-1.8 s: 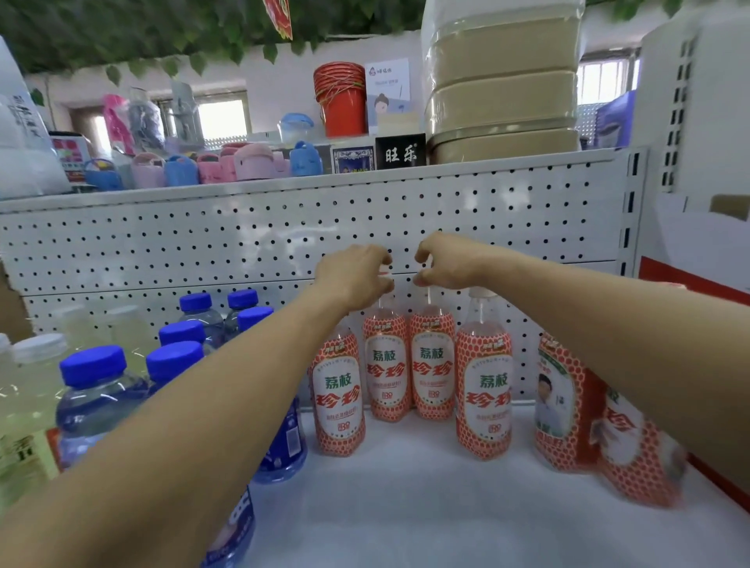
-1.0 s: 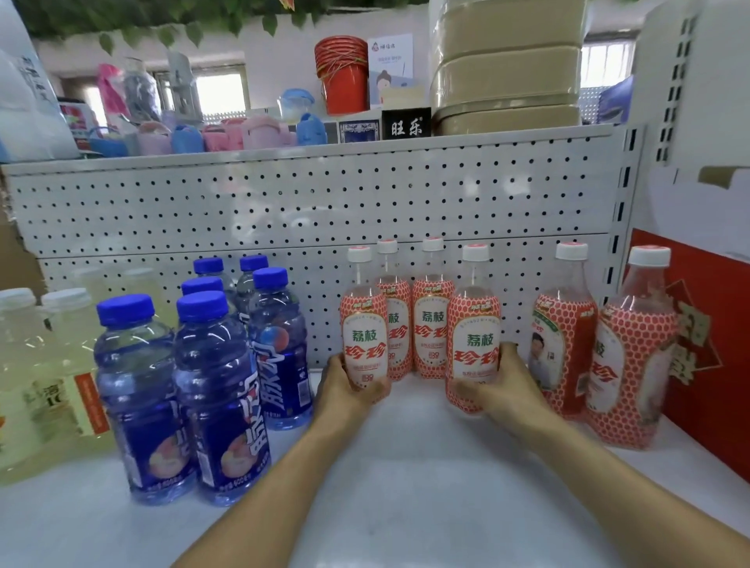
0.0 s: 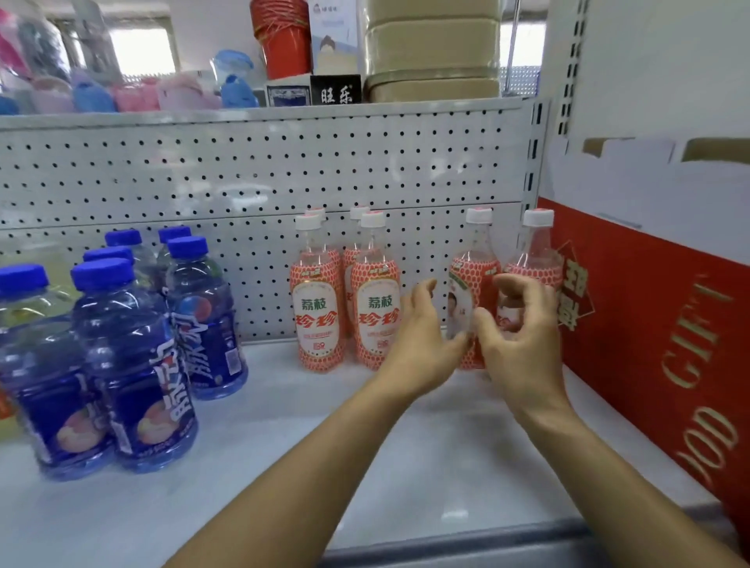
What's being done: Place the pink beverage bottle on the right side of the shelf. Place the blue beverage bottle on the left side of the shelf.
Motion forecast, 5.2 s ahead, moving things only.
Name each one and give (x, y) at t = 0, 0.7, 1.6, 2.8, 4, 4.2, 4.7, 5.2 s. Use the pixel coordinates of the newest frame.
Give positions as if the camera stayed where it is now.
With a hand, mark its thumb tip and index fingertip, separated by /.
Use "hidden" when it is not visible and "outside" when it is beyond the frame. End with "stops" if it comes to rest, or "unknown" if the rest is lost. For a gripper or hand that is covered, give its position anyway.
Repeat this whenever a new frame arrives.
pink lychee drink bottle: (472, 290) (464, 318) (379, 340) (308, 333) stops
pink lychee drink bottle: (533, 275) (525, 307) (483, 329) (381, 330) (358, 324) stops
blue Mizone drink bottle: (49, 375) (49, 375) (49, 375) (49, 375) (49, 375) (49, 375) outside outside
blue Mizone drink bottle: (131, 367) (131, 367) (131, 367) (131, 367) (131, 367) (131, 367) (32, 386) outside
left hand: (476, 328)/(435, 275) (486, 369)/(451, 324) (410, 400)/(383, 347) (338, 405)/(308, 349) (178, 461)/(155, 408) (86, 428)/(2, 373) outside outside
right hand: (477, 307)/(494, 276) (477, 351)/(514, 309) (455, 382)/(467, 336) (360, 390)/(394, 340) (293, 433)/(310, 373) (178, 452)/(208, 366) (4, 438)/(29, 386) outside/(3, 335)

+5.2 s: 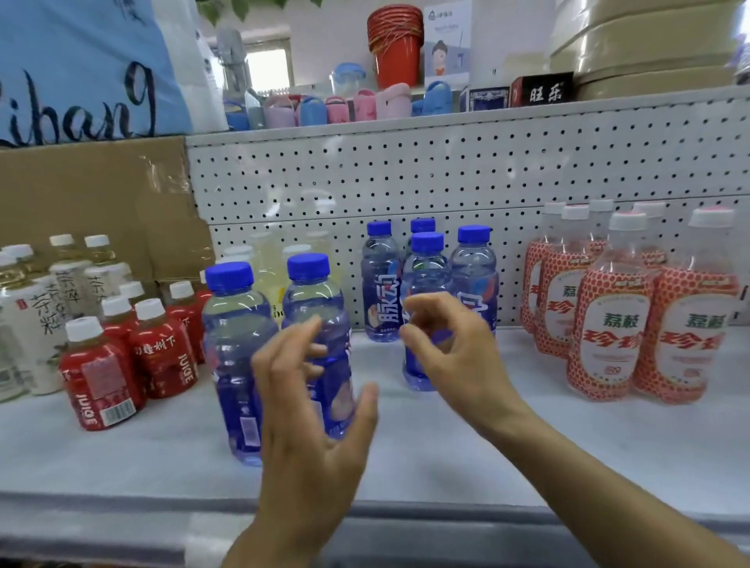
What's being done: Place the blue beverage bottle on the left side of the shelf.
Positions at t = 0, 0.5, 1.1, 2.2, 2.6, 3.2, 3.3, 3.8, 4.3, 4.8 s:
blue Mizone drink bottle: (427, 299) (429, 312) (417, 338) (413, 343) (413, 343) (413, 343) (413, 343) (426, 335) (418, 314) (414, 300)
blue Mizone drink bottle: (473, 281) (472, 302) (516, 329) (517, 329) (517, 329) (517, 329) (517, 329) (502, 329) (475, 309) (466, 297)
blue Mizone drink bottle: (381, 281) (381, 281) (381, 281) (399, 259) (412, 257) (409, 236) stops
blue Mizone drink bottle: (422, 227) (422, 227) (422, 227) (443, 275) (454, 278) (449, 238) stops
left hand: (372, 387)/(314, 317) (472, 290)/(413, 264) (465, 305)/(410, 244) (410, 236)/(408, 227) (424, 235)/(422, 222) (486, 253)/(434, 224) (471, 278)/(417, 240) (464, 315)/(411, 257) (440, 343)/(419, 308) (426, 328)/(405, 296)
right hand: (397, 326)/(401, 299) (454, 264)/(465, 246) (487, 262)/(507, 235) (431, 236)/(427, 227) (444, 235)/(435, 220) (476, 256)/(492, 220) (480, 275)/(523, 240) (488, 339)/(504, 300) (461, 353)/(475, 314) (454, 334)/(467, 307)

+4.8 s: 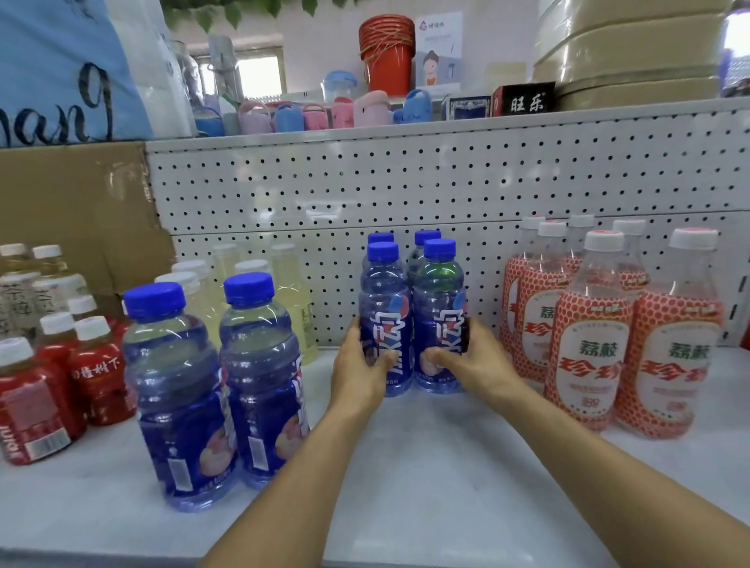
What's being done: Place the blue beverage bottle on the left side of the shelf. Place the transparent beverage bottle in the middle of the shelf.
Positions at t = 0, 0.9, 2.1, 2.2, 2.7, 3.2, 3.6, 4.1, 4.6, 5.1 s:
blue Mizone drink bottle: (178, 396) (193, 387) (347, 366) (366, 359) (386, 345) (370, 345) stops
blue Mizone drink bottle: (262, 378) (275, 374) (443, 364) (443, 361) (454, 345) stops
blue Mizone drink bottle: (386, 319) (347, 308) stops
blue Mizone drink bottle: (439, 316) (434, 255) stops
pale yellow C100 bottle: (226, 261) (226, 261) (226, 261) (226, 261) (226, 261) (226, 261) (226, 261) (226, 261) (226, 261) (226, 287)
left hand: (395, 350)/(374, 315) (174, 452)/(116, 379) (362, 453)/(343, 384) (381, 446)/(362, 377) (404, 425)/(383, 364) (250, 399)/(199, 353) (196, 375)/(176, 298) (160, 391)/(170, 297) (107, 236)/(167, 249) (242, 265)/(250, 244)
right hand: (424, 357)/(440, 327) (248, 468)/(295, 348) (418, 459)/(441, 385) (414, 454)/(440, 383) (426, 423)/(461, 371) (387, 381)/(422, 319) (225, 311)/(263, 307) (203, 323)/(209, 313) (205, 260)/(215, 271) (258, 261)/(281, 243)

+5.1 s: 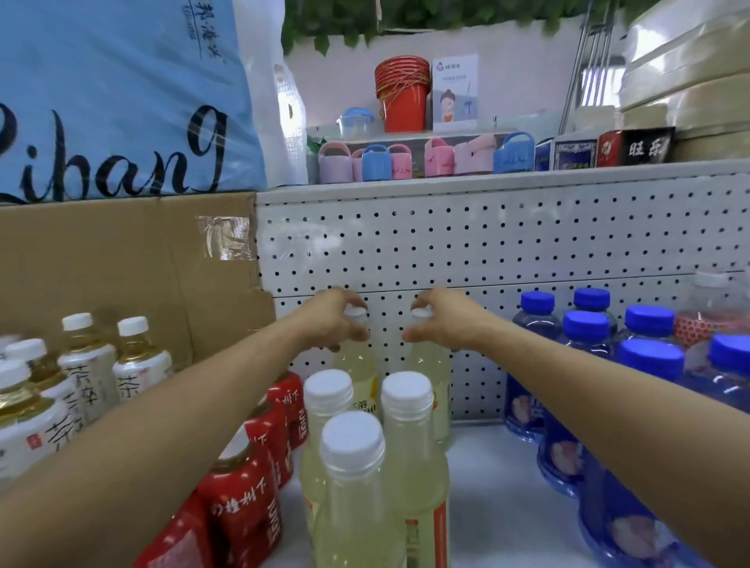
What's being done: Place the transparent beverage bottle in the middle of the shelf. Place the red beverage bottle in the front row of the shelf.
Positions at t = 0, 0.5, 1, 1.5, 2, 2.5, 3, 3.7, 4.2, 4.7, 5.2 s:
pale yellow C100 bottle: (322, 433) (322, 433) (322, 433) (322, 433) (321, 453) (351, 390) (373, 365) (395, 414) stops
pale yellow C100 bottle: (416, 474) (416, 474) (416, 474) (416, 474) (419, 481) (445, 439) (465, 425) (458, 414) (462, 420) (466, 424) (467, 425)
pale yellow C100 bottle: (356, 363) (384, 361) (393, 359) (392, 351) (391, 320) stops
left hand: (370, 334)/(367, 305) (398, 333)/(394, 304) (404, 330)/(407, 304) (407, 315)/(403, 291) (350, 415)/(350, 366) (372, 411)/(365, 358) (394, 372)/(380, 337) (419, 365)/(387, 335) (418, 360)/(385, 329) (412, 364)/(392, 333) (415, 360)/(380, 333)
right hand: (401, 332)/(413, 306) (420, 334)/(430, 309) (422, 330)/(426, 305) (420, 329)/(429, 290) (389, 406)/(370, 377) (411, 377)/(420, 352) (436, 363)/(451, 338) (426, 353)/(449, 329) (428, 358)/(456, 323) (436, 366)/(457, 332) (434, 362)/(457, 329)

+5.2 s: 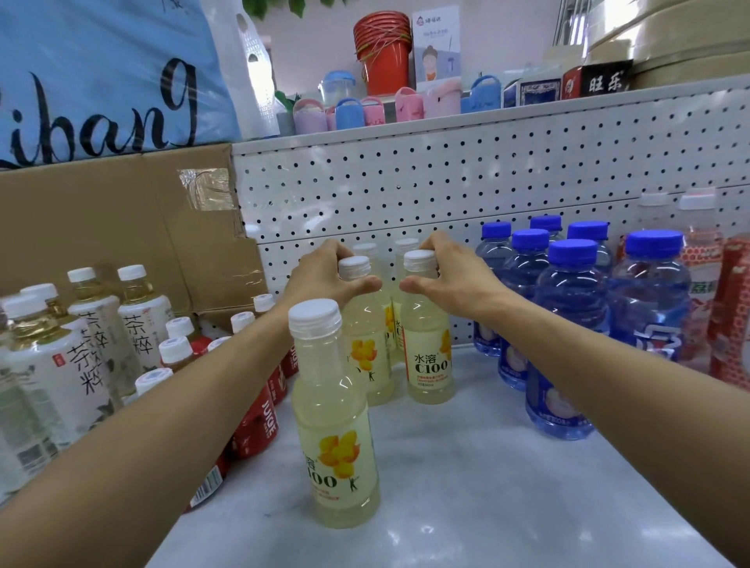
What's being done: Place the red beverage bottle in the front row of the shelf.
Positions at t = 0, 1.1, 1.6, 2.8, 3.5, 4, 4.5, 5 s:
pale yellow C100 bottle: (333, 416) (336, 410) (346, 392) (376, 349) (338, 349) stops
pale yellow C100 bottle: (364, 331) (346, 313) stops
pale yellow C100 bottle: (427, 328) (450, 264) stops
small red juice bottle: (187, 451) (187, 451) (162, 443) (171, 440) (190, 456) stops
small red juice bottle: (185, 331) (185, 331) (185, 331) (185, 331) (185, 331) (195, 360) (226, 336) (245, 336)
small red juice bottle: (277, 320) (277, 320) (277, 320) (277, 320) (277, 320) (277, 320) (277, 334) (301, 329)
left hand: (382, 281)/(353, 263) (284, 369)/(329, 364) (191, 426)/(94, 375) (214, 463)/(144, 399) (167, 345)/(155, 319) (198, 329)/(212, 305) (228, 316)/(232, 298) (246, 311)/(247, 292)
right hand: (398, 280)/(418, 252) (347, 494)/(334, 398) (305, 478)/(350, 396) (364, 407)/(399, 361) (205, 312)/(213, 311) (228, 338)/(227, 326) (236, 301)/(249, 289) (276, 312)/(285, 293)

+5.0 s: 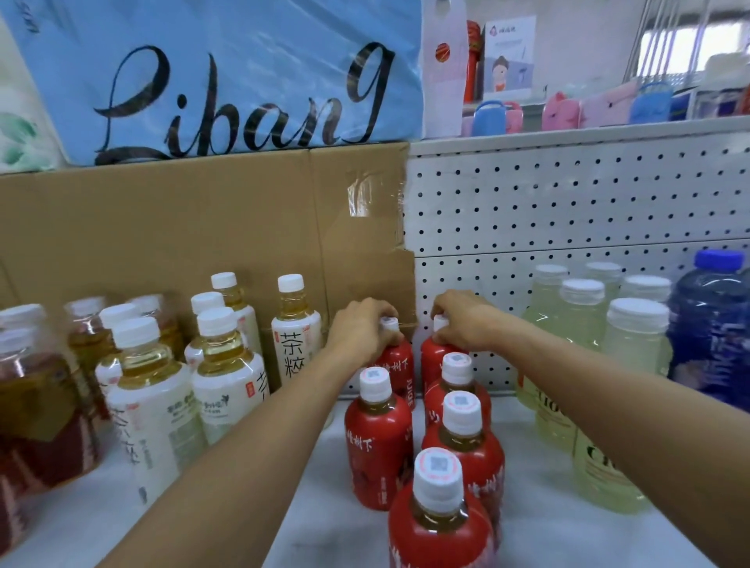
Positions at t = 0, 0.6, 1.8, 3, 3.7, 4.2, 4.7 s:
small red juice bottle: (439, 521) (439, 521) (439, 521) (395, 519) (393, 479) stops
small red juice bottle: (466, 451) (466, 451) (466, 451) (504, 489) (507, 493) (494, 512) (505, 497)
small red juice bottle: (379, 439) (383, 446) (401, 403) (402, 385) stops
small red juice bottle: (455, 386) (459, 384) (459, 374) (463, 421) stops
small red juice bottle: (393, 361) (388, 344) stops
left hand: (402, 334)/(395, 311) (408, 373)/(398, 374) (405, 361)/(418, 334) (441, 470)/(387, 449) (433, 565)/(386, 429) outside/(379, 455) outside/(381, 450)
right hand: (432, 337)/(434, 314) (454, 380)/(444, 368) (449, 358)/(448, 336) (474, 429)/(485, 414) outside/(507, 433) outside/(506, 420) (478, 558)/(527, 404)

